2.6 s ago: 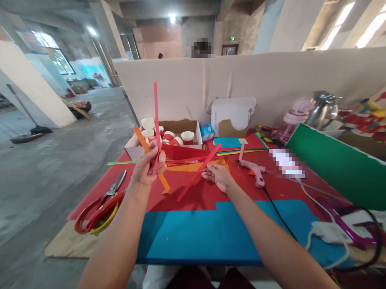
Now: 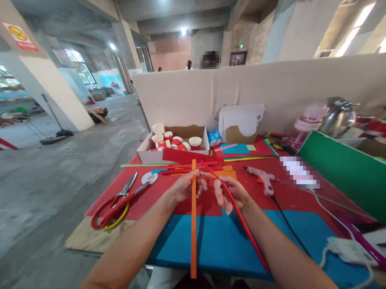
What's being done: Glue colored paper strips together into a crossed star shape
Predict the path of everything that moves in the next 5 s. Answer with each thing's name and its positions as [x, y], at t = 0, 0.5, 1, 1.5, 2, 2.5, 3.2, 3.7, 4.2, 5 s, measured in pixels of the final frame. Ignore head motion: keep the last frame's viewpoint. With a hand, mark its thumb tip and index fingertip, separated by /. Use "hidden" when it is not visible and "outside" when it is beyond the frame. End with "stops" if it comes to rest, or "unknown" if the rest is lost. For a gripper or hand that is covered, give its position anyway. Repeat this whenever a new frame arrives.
orange paper strip: [194, 217] [183, 218] [181, 221] [180, 222] [176, 221] [179, 218] [178, 222] [179, 224] stops
red paper strip: [236, 209] [227, 200] [223, 198] [225, 200] [226, 202] [226, 206] [228, 215] [236, 221] [237, 228] [237, 228]
pink hot glue gun: [262, 177] [262, 177] [262, 177] [262, 177] [262, 177] [262, 177] [262, 177] [262, 177] [262, 176] [241, 166]
left hand: [200, 170]/[208, 179] [209, 183]/[209, 192] [204, 176]/[209, 190] [209, 183]/[211, 192] [209, 181]/[207, 187] [197, 170]/[199, 172] [200, 173]/[199, 177] [202, 177]/[201, 181] stops
right hand: [215, 177]/[214, 192] [212, 170]/[212, 175] [208, 175]/[212, 181] [213, 169]/[213, 179] [209, 175]/[211, 182] [206, 180]/[205, 191] [205, 178]/[208, 185] [209, 178]/[208, 181] [261, 184]/[268, 188] [244, 170]/[244, 175]

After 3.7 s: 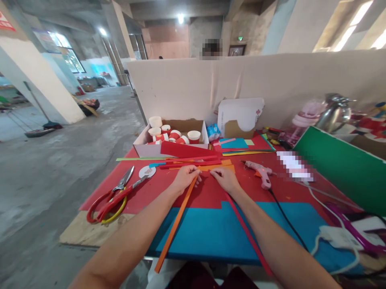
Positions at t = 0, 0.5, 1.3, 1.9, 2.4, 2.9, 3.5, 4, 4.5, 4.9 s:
pink hot glue gun: [261, 171] [260, 170] [242, 159] [228, 167] [222, 172] [222, 173] [222, 172] [221, 173] [228, 170] [243, 165]
right hand: [208, 171]/[208, 175] [259, 178]/[266, 182] [246, 164]/[245, 169] [228, 174]/[228, 176] [224, 180]/[222, 178] [223, 180]/[221, 174] [223, 181]/[221, 171] [223, 181]/[222, 173] [228, 176]/[226, 179] [239, 162]/[239, 170]

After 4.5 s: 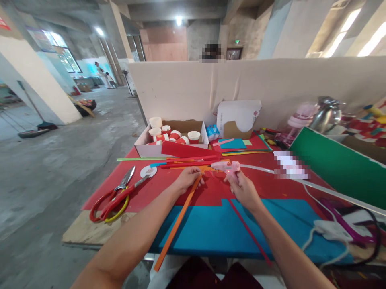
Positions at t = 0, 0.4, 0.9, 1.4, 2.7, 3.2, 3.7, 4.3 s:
red paper strip: [238, 215] [238, 215] [238, 215] [238, 215] [216, 205] [223, 211] stops
pink hot glue gun: [228, 169] [242, 164] stops
right hand: [228, 175]/[226, 177] [238, 161]/[238, 168] [239, 165]/[240, 168] [238, 172]/[235, 171] [207, 166]/[205, 170] [204, 169]/[207, 177] stops

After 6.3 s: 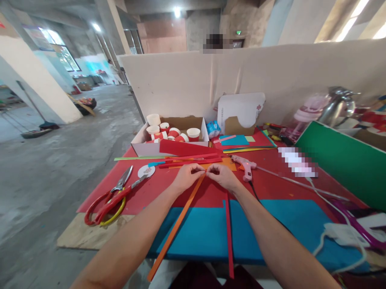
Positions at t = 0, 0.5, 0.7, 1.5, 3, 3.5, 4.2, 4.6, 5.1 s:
orange paper strip: [178, 225] [183, 217] [211, 205] [233, 149] [253, 157] [249, 155] [248, 154] [250, 157] [244, 163]
red paper strip: [229, 221] [231, 184] [220, 165] [188, 139] [190, 144] [190, 144] [192, 143] stops
left hand: [205, 172]/[206, 172] [192, 159]/[190, 160] [187, 155]/[185, 156] [195, 162]/[193, 162] [206, 169]/[201, 172] stops
right hand: [206, 173]/[208, 174] [214, 167]/[211, 170] [217, 172]/[207, 168] [226, 151]/[215, 152] [203, 170]/[206, 174] [202, 171]/[206, 175] [202, 173]/[207, 176] [202, 173]/[205, 175] [202, 173]/[203, 173]

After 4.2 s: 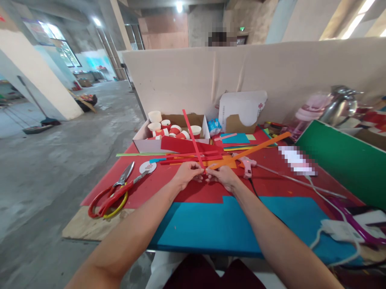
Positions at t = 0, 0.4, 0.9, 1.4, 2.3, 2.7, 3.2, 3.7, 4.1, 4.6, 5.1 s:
orange paper strip: [249, 152] [250, 154] [245, 160] [238, 159] [163, 160] [164, 160] [165, 156] [172, 148] [187, 145] [192, 146] [189, 144]
red paper strip: [193, 140] [193, 141] [196, 141] [194, 141] [209, 139] [210, 142] [210, 142] [211, 144] [211, 143] [219, 148] [230, 168]

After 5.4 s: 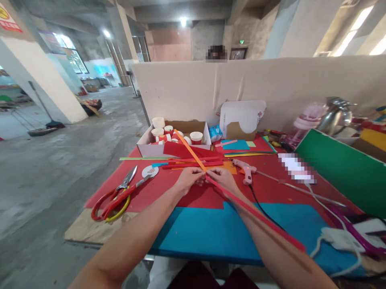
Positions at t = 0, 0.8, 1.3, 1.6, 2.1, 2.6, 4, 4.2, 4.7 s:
orange paper strip: [191, 150] [212, 148] [216, 153] [221, 151] [232, 152] [254, 183] [172, 162] [171, 160] [172, 155]
red paper strip: [249, 208] [170, 174] [171, 164] [182, 156] [185, 150] [190, 152] [215, 146] [216, 150] [224, 155]

